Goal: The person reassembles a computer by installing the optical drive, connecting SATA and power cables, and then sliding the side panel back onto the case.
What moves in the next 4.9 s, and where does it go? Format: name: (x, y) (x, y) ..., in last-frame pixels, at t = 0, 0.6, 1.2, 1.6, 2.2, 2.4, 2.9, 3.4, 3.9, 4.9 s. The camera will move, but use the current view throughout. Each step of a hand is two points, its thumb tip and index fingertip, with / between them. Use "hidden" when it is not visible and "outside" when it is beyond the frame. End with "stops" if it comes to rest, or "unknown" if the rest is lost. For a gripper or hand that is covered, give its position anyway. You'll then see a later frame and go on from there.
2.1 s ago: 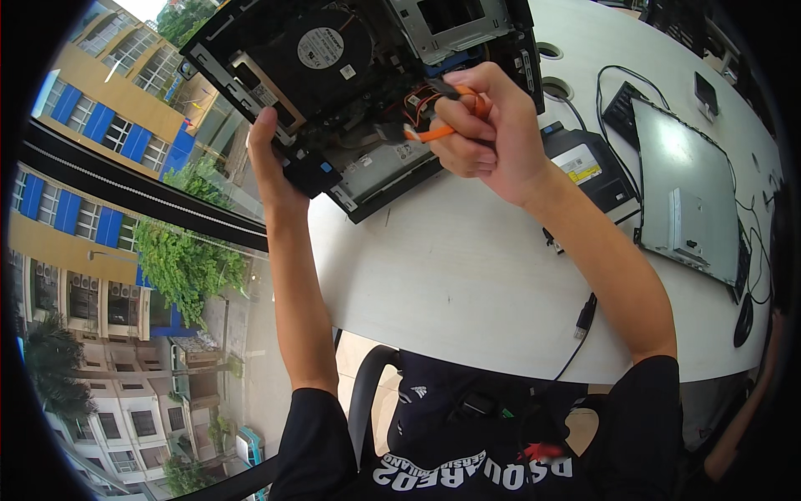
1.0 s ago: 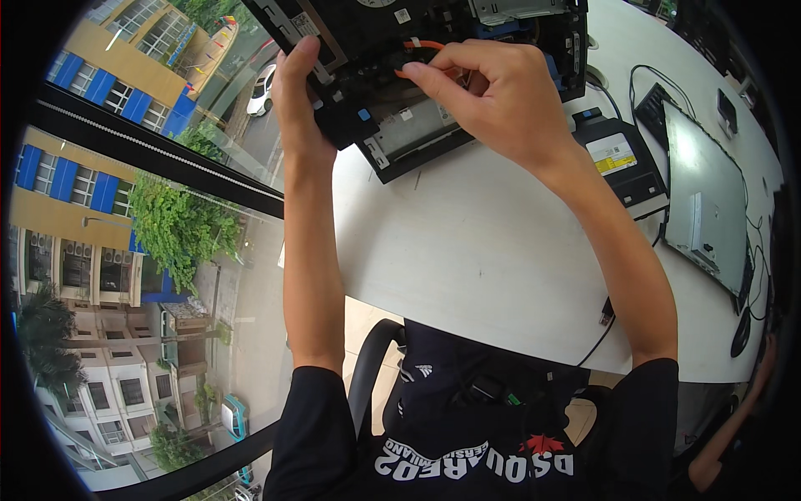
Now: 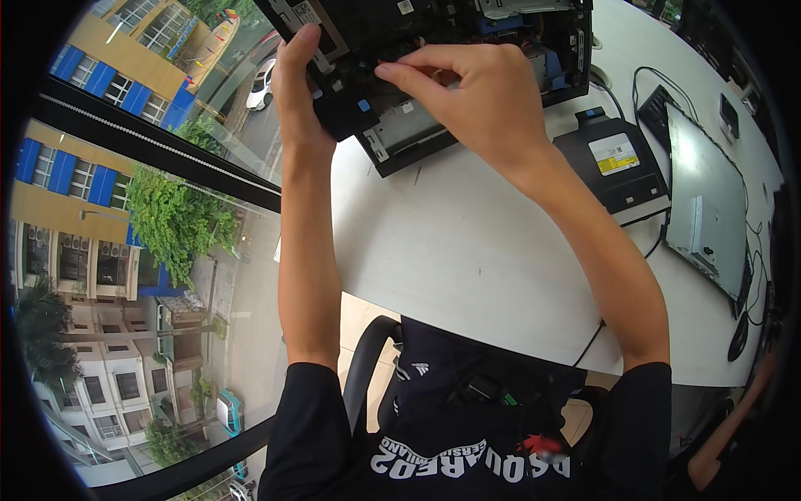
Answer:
black desktop computer case: (428, 25) (424, 33) (374, 35) (365, 36) (362, 66) (377, 72) (363, 89) (385, 106) (384, 102) (377, 107)
orange SATA cable: (436, 75) (389, 77) (391, 62) (383, 58) (394, 56) (412, 55) (377, 58) hidden hidden hidden
left hand: (307, 35)/(329, 25) (309, 17)/(353, 16) (288, 36)/(322, 29) (286, 34)/(323, 29) (305, 20)/(339, 20) (310, 22)/(343, 16) (307, 24)/(344, 17) (312, 24)/(347, 21) (309, 10)/(342, 11) (311, 10)/(356, 9)
right hand: (390, 77)/(407, 77) (373, 75)/(383, 71) (370, 57)/(386, 64) (363, 52)/(380, 60) (380, 51)/(391, 57) (395, 45)/(405, 52) (371, 50)/(386, 57) (375, 50)/(386, 53) (384, 47)/(388, 43) (381, 53)/(390, 56)

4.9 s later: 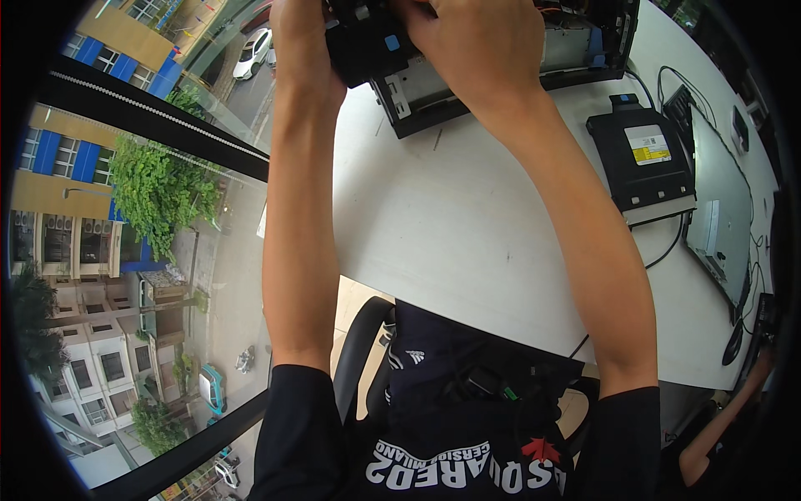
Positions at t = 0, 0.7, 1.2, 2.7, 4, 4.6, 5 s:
black desktop computer case: (400, 50) (396, 50) (398, 52) (397, 52) (437, 42) outside outside
orange SATA cable: hidden hidden hidden hidden hidden (551, 40) (516, 115)
right hand: outside (410, 1)/(420, 2) outside outside (455, 18)/(454, 26) (540, 40)/(520, 16) (496, 57)/(503, 79)

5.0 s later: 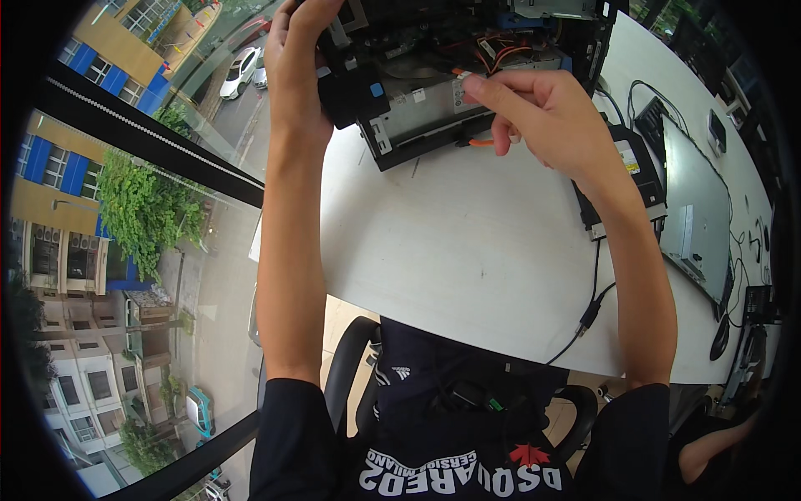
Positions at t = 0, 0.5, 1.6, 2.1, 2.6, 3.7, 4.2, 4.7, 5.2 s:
black desktop computer case: (444, 25) (434, 22) (377, 82) (386, 84) (372, 72) (398, 67) (390, 62) (379, 64) (376, 65)
orange SATA cable: (486, 143) (427, 59) hidden hidden (399, 34) (389, 49) (387, 41) (383, 37) (381, 39)
right hand: (466, 90)/(474, 109) (413, 51)/(420, 51) (389, 35)/(398, 42) (392, 26)/(399, 33) (383, 33)/(393, 40) (427, 53)/(434, 24) (411, 33)/(412, 23) (398, 25)/(403, 25) (387, 26)/(395, 27)

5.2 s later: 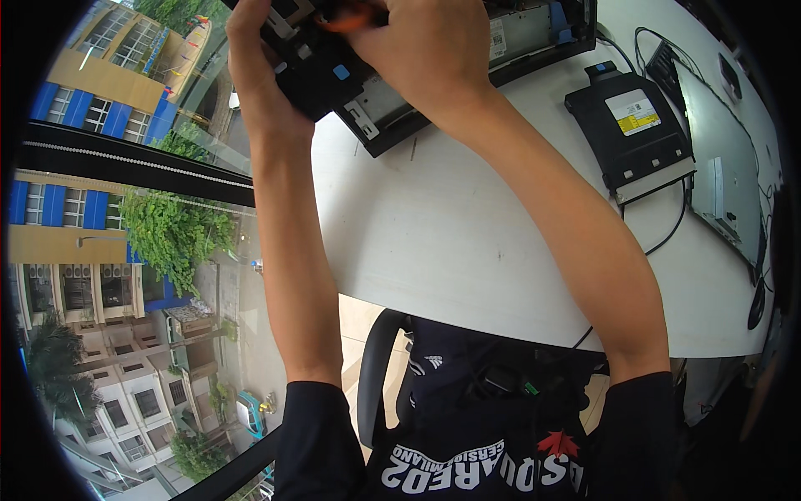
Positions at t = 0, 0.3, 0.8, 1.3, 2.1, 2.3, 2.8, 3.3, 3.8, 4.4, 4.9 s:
black desktop computer case: (347, 50) (347, 51) (347, 51) (343, 49) (338, 48) (343, 46) outside outside outside outside outside
orange SATA cable: (347, 23) (347, 21) (350, 22) (345, 25) (344, 25) (349, 22) (348, 19) (346, 29) (335, 36) (344, 46) (347, 44)
left hand: outside (237, 6)/outside (236, 4)/outside (238, 2)/outside outside outside outside outside outside (245, 11)/outside (252, 9)/outside
right hand: (350, 8)/(359, 7) (353, 6)/(361, 5) (357, 7)/(363, 7) (352, 6)/(359, 8) (351, 10)/(360, 11) (353, 10)/(361, 8) (354, 13)/(359, 0) (356, 24)/(351, 11) (356, 33)/(343, 17) (346, 33)/(348, 31) (344, 21)/(356, 37)

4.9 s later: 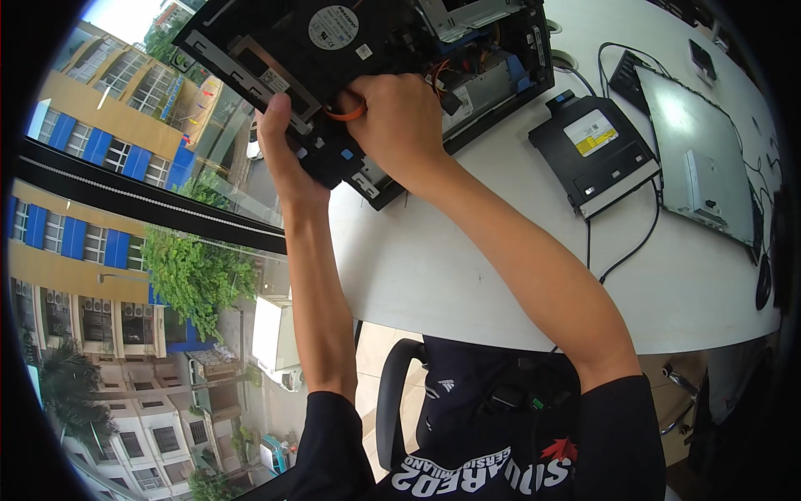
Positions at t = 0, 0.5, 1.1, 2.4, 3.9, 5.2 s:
black desktop computer case: (386, 53) (382, 54) (383, 47) (396, 54) outside (414, 6)
orange SATA cable: (347, 115) (344, 118) (334, 121) (347, 139) hidden hidden
black optical drive with yellow label: (595, 148) (595, 148) (595, 148) (595, 149) (523, 54) (485, 8)
left hand: (270, 98)/(296, 77) (263, 102)/(291, 80) (261, 107)/(297, 86) (279, 138)/(276, 102) (469, 88)/(454, 67) (431, 67)/(403, 55)
right hand: (340, 99)/(352, 111) (337, 104)/(352, 112) (337, 107)/(351, 116) (596, 117)/(604, 114) outside outside/(575, 51)

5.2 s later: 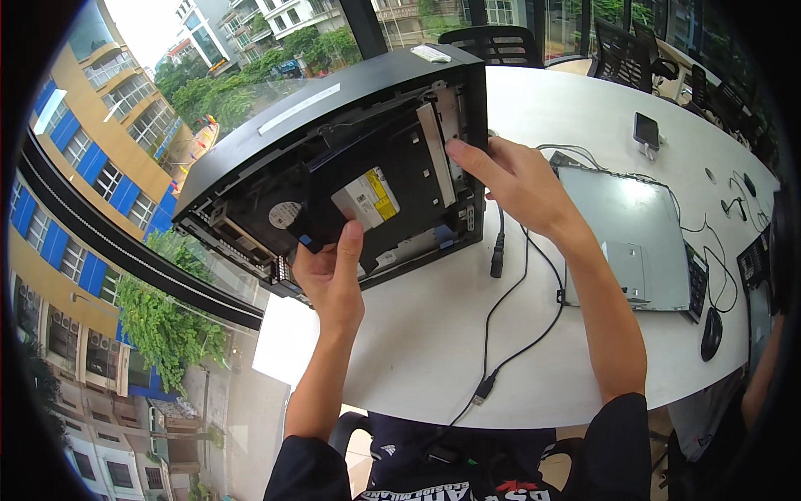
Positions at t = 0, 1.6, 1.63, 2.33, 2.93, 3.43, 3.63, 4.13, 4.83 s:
black optical drive with yellow label: (379, 190) (388, 174) (389, 174) (394, 168) (394, 168) (394, 165) (395, 164) (395, 162) (403, 159)
left hand: (350, 226)/(336, 210) (365, 207)/(336, 189) (365, 210)/(333, 190) (360, 214)/(313, 189) (345, 208)/(315, 194) (326, 205)/(328, 212) (335, 214)/(328, 216) (379, 233)/(333, 186) (401, 245)/(344, 186)
right hand: (453, 144)/(480, 185) (426, 191)/(473, 172) (425, 191)/(473, 173) (431, 183)/(476, 175) (434, 173)/(476, 183) (433, 168)/(478, 181) (433, 167)/(477, 179) (432, 169)/(487, 184) (431, 181)/(475, 161)

